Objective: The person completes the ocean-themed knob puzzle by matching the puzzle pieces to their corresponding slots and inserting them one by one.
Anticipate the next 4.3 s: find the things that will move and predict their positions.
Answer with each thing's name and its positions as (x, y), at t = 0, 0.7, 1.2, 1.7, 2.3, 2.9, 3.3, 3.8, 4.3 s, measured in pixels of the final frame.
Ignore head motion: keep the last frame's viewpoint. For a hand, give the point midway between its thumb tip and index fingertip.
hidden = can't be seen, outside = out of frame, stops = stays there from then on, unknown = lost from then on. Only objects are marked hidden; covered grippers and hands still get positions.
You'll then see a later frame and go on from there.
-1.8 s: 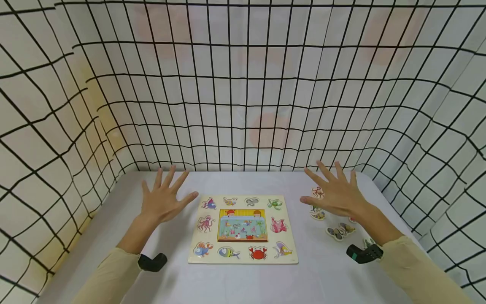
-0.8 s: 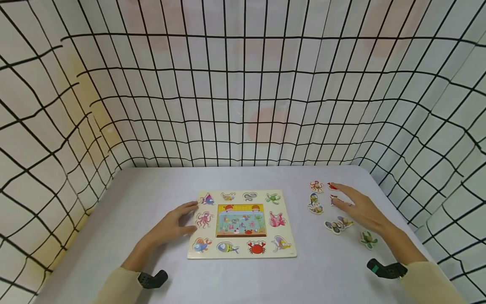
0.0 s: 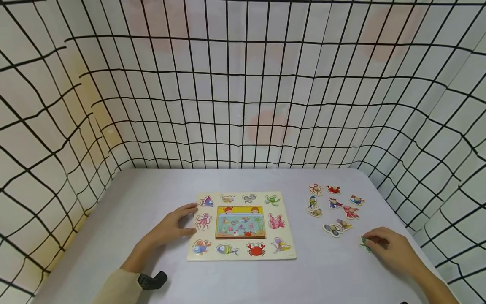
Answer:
green turtle puzzle piece: (366, 244) (357, 233) (324, 211) (309, 204) (289, 201) (277, 199) (271, 200) stops
right hand: (366, 238) (360, 228) (329, 209) (312, 202) (293, 199) (281, 196) (274, 197) stops

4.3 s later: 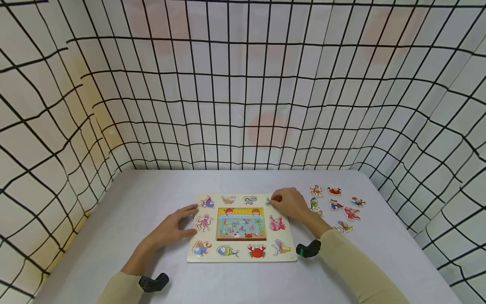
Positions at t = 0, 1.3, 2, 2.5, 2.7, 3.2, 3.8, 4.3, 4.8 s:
dark gray eel puzzle piece: (333, 231) (333, 231) (333, 231) (333, 231) (333, 231) (333, 231) (321, 222) (308, 213) (299, 210)
right hand: (274, 201) (287, 202) (310, 207) (330, 225) (334, 230) (333, 231) (323, 220) (310, 212) (301, 210)

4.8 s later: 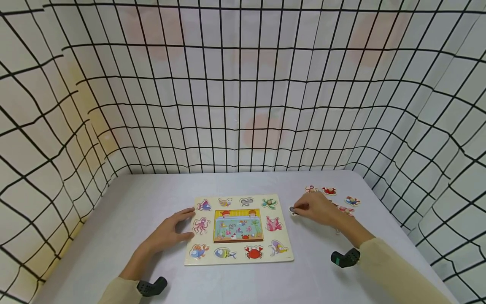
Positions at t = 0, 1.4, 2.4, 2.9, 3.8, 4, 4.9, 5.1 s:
dark gray eel puzzle piece: (295, 210) (252, 199) (245, 203) stops
right hand: (296, 211) (255, 199) (247, 202) (248, 202) (279, 195) (286, 197) (315, 213) (315, 213)

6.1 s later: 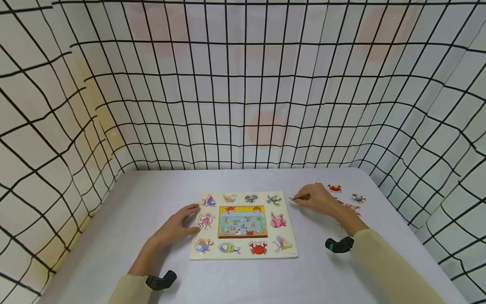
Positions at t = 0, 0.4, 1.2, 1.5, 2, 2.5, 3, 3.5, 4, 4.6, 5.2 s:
tan shrimp puzzle piece: (294, 200) (277, 195) (244, 195) (233, 195) (228, 198) stops
right hand: (298, 201) (280, 197) (248, 196) (238, 196) (230, 199) (229, 200) (229, 200) (235, 197) (249, 195) (274, 193) (306, 192)

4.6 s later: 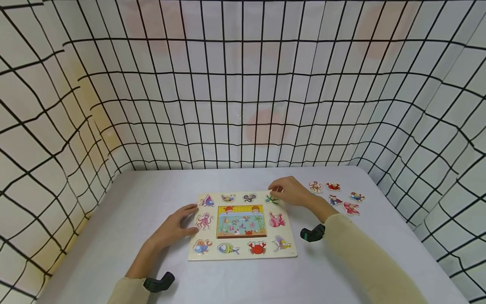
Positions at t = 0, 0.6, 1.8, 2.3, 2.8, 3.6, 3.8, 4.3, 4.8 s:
blue and yellow striped fish puzzle piece: (312, 200) (312, 200) (311, 199) (299, 199) (284, 201) (252, 222) (242, 229) (222, 247) (223, 248)
right hand: (272, 192) (304, 191) (311, 198) (302, 199) (287, 201) (256, 223) (245, 232) (226, 248) (228, 251)

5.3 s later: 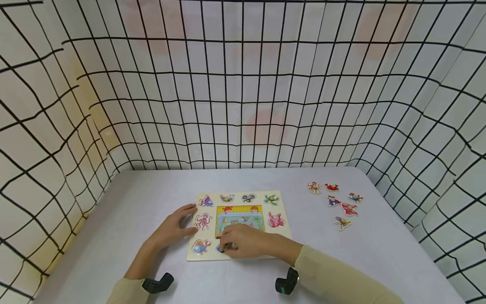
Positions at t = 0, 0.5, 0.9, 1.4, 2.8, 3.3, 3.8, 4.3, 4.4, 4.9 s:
yellow and purple sea creature puzzle piece: (342, 223) (342, 223) (342, 223) hidden (341, 222) (333, 222) (316, 223) (301, 226) (299, 227) (281, 241)
right hand: (226, 252) (233, 245) (253, 230) (285, 215) (342, 221) (337, 219) (318, 221) (304, 225) (301, 226) (285, 239)

